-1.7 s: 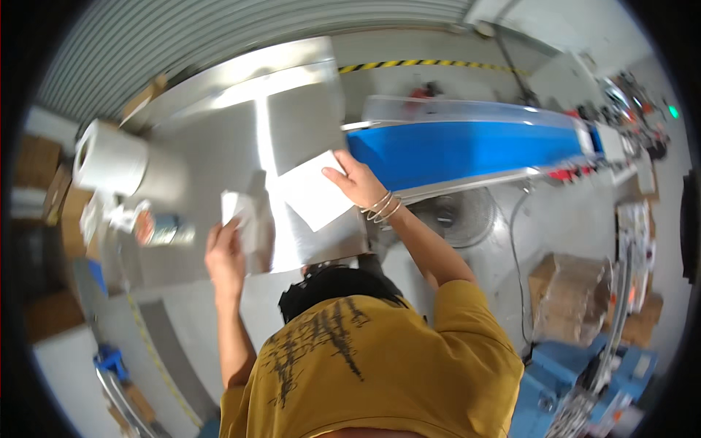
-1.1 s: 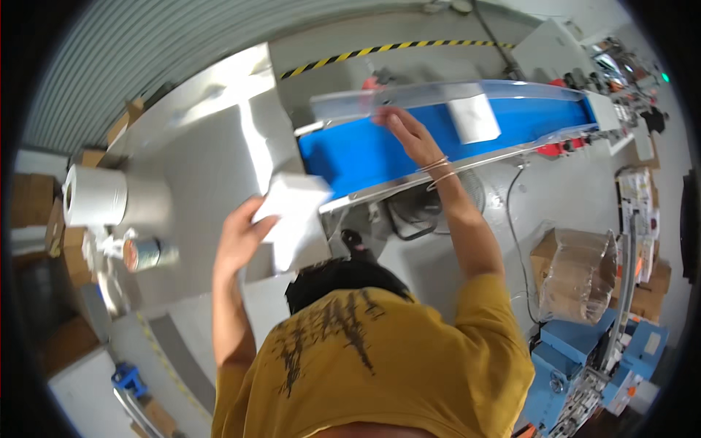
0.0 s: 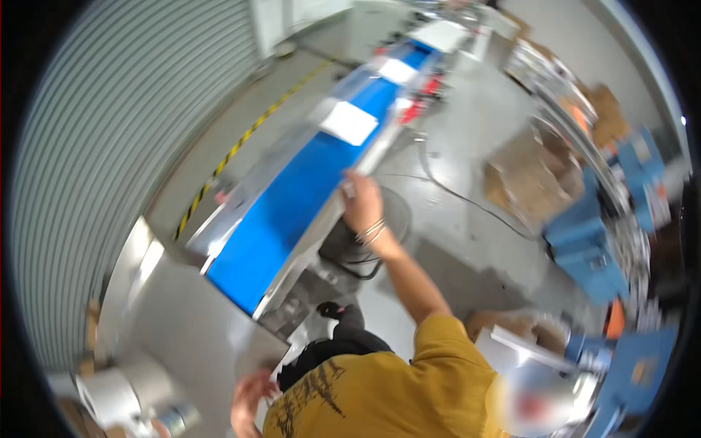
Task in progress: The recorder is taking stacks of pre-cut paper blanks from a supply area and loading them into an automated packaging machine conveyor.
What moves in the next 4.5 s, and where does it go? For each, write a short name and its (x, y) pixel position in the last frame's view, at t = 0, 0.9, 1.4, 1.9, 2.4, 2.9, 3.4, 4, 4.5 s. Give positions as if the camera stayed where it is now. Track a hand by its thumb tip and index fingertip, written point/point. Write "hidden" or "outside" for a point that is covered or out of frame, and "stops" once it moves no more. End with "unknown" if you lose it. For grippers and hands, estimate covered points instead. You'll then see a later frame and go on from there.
red cylindrical can: hidden (533, 408) (533, 408) (533, 408) (533, 408) (544, 369) (538, 372) stops
left hand: (254, 377)/(263, 370) (303, 397)/(304, 395) outside/(379, 429) (439, 433)/(435, 427) (518, 422)/(528, 407) (537, 390)/(540, 381) (543, 408)/(540, 390) (540, 403)/(532, 386) (539, 404)/(530, 387)
right hand: (346, 189)/(348, 173) (361, 392)/(363, 381) (424, 436)/(426, 433) (523, 428)/(532, 424) (532, 418)/(541, 413) (528, 417)/(540, 410) (552, 423)/(554, 421) (559, 419)/(569, 416) (561, 419)/(569, 415)

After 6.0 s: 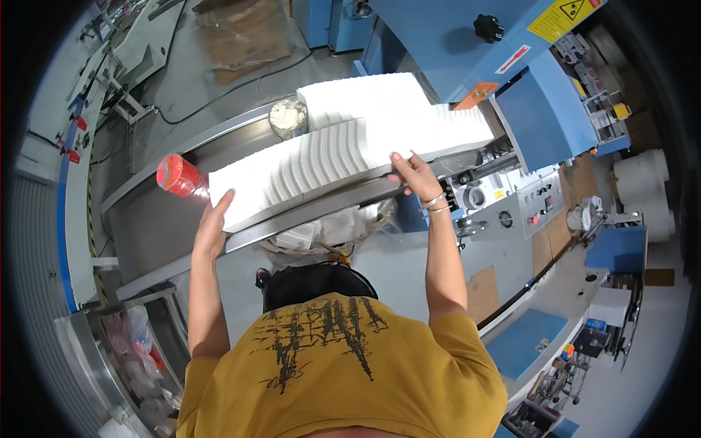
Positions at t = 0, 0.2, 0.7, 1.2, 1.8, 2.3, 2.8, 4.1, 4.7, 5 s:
red cylindrical can: (181, 176) (181, 176) (181, 176) (181, 176) (178, 168) (189, 137) (354, 155) (375, 153) stops
long row of white paper stacks: (307, 170) (304, 169) (272, 176) (199, 206) (199, 199) (201, 202) (220, 189) (192, 208) (183, 216) (150, 212)
left hand: (228, 192)/(226, 188) (238, 192)/(226, 183) (211, 201)/(206, 187) (139, 237)/(144, 229) (161, 234)/(161, 220) (156, 235)/(156, 223) (150, 234)/(154, 228) (133, 232)/(145, 230) (155, 239)/(152, 219) (135, 249)/(118, 224)
right hand: (393, 156)/(399, 160) (391, 155)/(409, 157) (339, 182)/(359, 167) (267, 153)/(280, 156) (183, 165)/(203, 137) (193, 153)/(199, 106) (351, 145)/(370, 127) (267, 149)/(293, 154) (227, 192)/(244, 174) (223, 163)/(233, 143)

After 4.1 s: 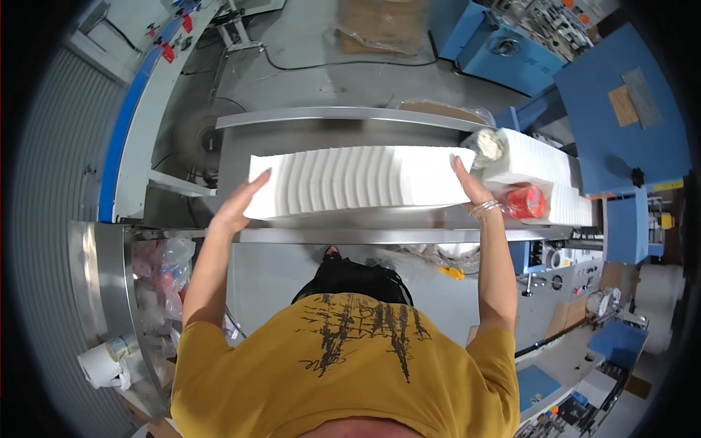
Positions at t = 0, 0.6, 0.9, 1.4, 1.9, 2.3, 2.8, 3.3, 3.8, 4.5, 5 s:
long row of white paper stacks: (359, 180) (363, 180) (360, 158) (144, 242) (134, 288) (132, 284) (141, 280) (132, 304) (132, 315) stops
small white paper stack: hidden hidden hidden hidden hidden hidden hidden hidden hidden (106, 239) (102, 159)
left hand: (266, 173)/(268, 175) (306, 195)/(295, 169) (297, 202)/(254, 157) (129, 306)/(117, 290) (118, 334)/(130, 331) (118, 315)/(133, 303) (110, 253)/(114, 245) (110, 252)/(109, 247) (105, 247)/(94, 253) (106, 249)/(99, 252) (107, 260)/(100, 258)
right hand: (454, 160)/(451, 168) (415, 184)/(419, 169) (435, 160)/(437, 142) (144, 220)/(144, 188) (95, 267)/(104, 254) (95, 309)/(89, 296) (119, 337)/(119, 346) (99, 237)/(96, 246) (110, 241)/(106, 246) (112, 229)/(109, 230) (105, 194)/(97, 187)

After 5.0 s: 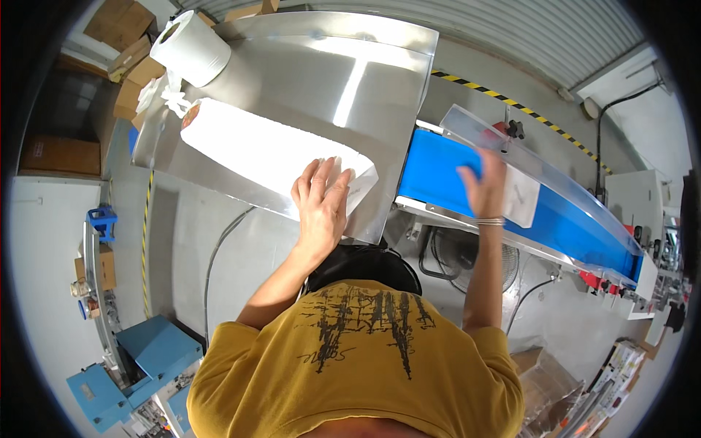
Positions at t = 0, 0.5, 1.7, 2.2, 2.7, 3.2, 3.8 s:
small white paper stack: hidden (464, 172) (623, 256) (623, 256) (623, 256) hidden hidden
small white paper stack: hidden hidden (452, 174) (596, 260) stops
small white paper stack: hidden hidden hidden (353, 173) (498, 189) stops
small white paper stack: hidden hidden hidden hidden hidden (444, 172) (528, 203)
left hand: (341, 190)/(348, 173) (333, 181)/(335, 161) (328, 180)/(329, 160) (327, 180)/(330, 162) (319, 182)/(326, 168) (313, 174)/(315, 157) (305, 171)/(308, 153)
right hand: (464, 172)/(483, 153) (475, 174)/(487, 166) (473, 169)/(473, 170) (371, 178)/(373, 154) (441, 173)/(454, 151) (467, 169)/(475, 173) (362, 170)/(366, 151)

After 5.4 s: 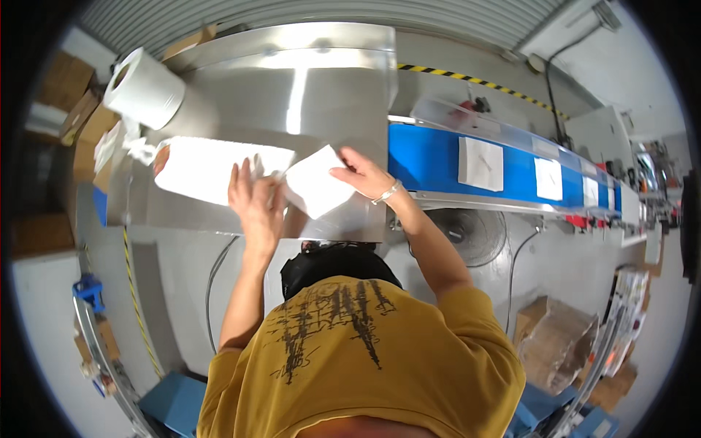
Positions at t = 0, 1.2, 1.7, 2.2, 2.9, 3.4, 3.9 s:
small white paper stack: (319, 182) (552, 190) (552, 190) (552, 190) (552, 190) hidden hidden
small white paper stack: hidden (429, 160) (502, 174) stops
small white paper stack: hidden hidden (366, 158) (495, 160) stops
small white paper stack: hidden hidden hidden (280, 174) (451, 159) stops
small white paper stack: hidden hidden hidden hidden (275, 174) (405, 148) (547, 183)
left hand: (275, 187)/(271, 177) (271, 190)/(275, 176) (258, 184)/(257, 166) (266, 188)/(266, 172) (256, 187)/(260, 172) (241, 180)/(240, 164) (245, 182)/(243, 163)
right hand: (332, 173)/(337, 165) (417, 145)/(434, 130) (406, 154)/(402, 150) (300, 183)/(293, 151) (311, 179)/(304, 143) (430, 142)/(440, 149) (291, 175)/(285, 158)

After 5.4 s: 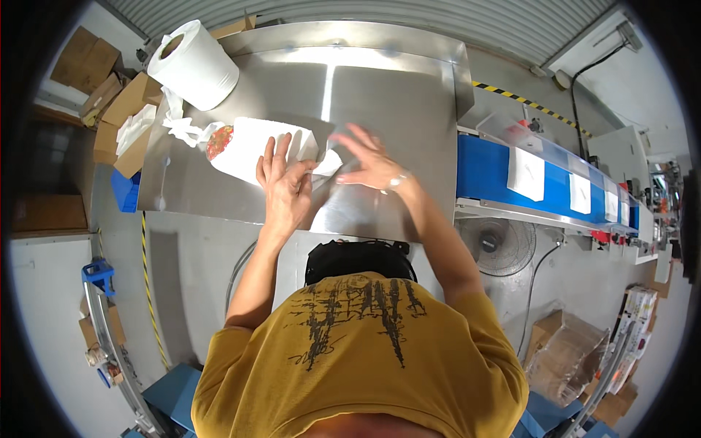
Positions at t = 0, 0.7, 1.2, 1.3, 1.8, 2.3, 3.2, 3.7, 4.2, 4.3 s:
long row of white paper stacks: (261, 151) (261, 151) (261, 151) (261, 151) (261, 151) (261, 151) (283, 156) (387, 179) (380, 169) (382, 168)
small white paper stack: hidden (316, 158) (451, 159) (476, 163) (620, 206) stops
small white paper stack: hidden hidden hidden hidden (291, 155) (492, 168) (617, 206) stops
small white paper stack: hidden hidden hidden hidden hidden hidden (478, 166) (589, 192) stops
left hand: (304, 177)/(311, 162) (295, 172)/(302, 157) (278, 163)/(280, 146) (278, 165)/(280, 148) (282, 163)/(278, 143) (275, 163)/(278, 147) (286, 160)/(267, 140) (393, 194)/(402, 168) (395, 200)/(408, 182) (396, 200)/(408, 181)
right hand: (343, 175)/(345, 142) (377, 160)/(380, 127) (466, 159)/(475, 157) (490, 157)/(500, 156) (328, 153)/(326, 136) (482, 155)/(497, 146) (485, 156)/(487, 155) (460, 180)/(465, 159) (419, 191)/(414, 172) (419, 191)/(415, 175)

